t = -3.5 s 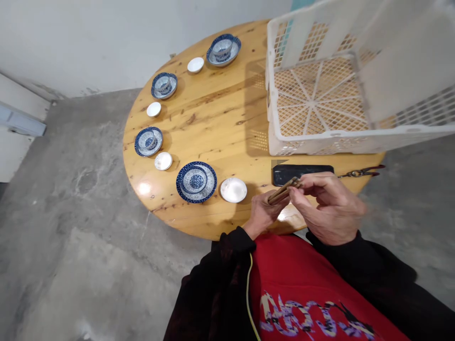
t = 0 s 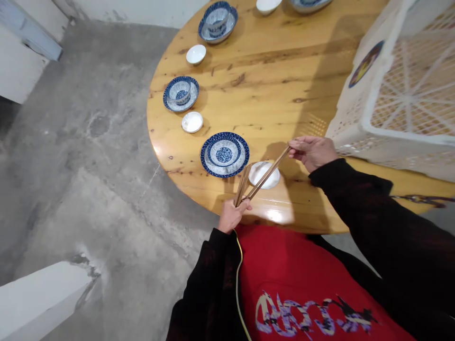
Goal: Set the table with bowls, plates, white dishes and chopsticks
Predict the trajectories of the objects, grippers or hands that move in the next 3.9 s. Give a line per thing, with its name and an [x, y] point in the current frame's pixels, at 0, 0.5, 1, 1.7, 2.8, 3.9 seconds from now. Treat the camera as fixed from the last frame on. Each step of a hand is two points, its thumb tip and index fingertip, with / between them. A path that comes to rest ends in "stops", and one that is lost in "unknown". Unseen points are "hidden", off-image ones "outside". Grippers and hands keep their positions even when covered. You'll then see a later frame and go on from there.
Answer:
pair of wooden chopsticks: [269, 172] [261, 175] stops
bundle of wooden chopsticks: [240, 191] [236, 190] [240, 191] [225, 192] [240, 283] [147, 240]
left hand: [248, 200]/[250, 209] [247, 197]/[248, 206] [248, 198]/[250, 207] [230, 200]/[233, 209] [258, 295]/[258, 295] [150, 229]/[168, 233]
right hand: [280, 144]/[291, 144] [271, 148]/[280, 150] [271, 149]/[278, 150] [295, 207]/[295, 211] [273, 295]/[267, 277] [139, 231]/[157, 228]

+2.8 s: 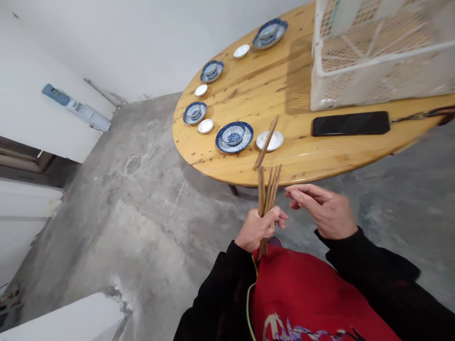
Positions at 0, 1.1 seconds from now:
bundle of wooden chopsticks: [265, 208] [182, 194]
left hand: [281, 206]/[286, 220] [184, 184]/[198, 194]
right hand: [289, 190]/[286, 191] [177, 174]/[189, 178]

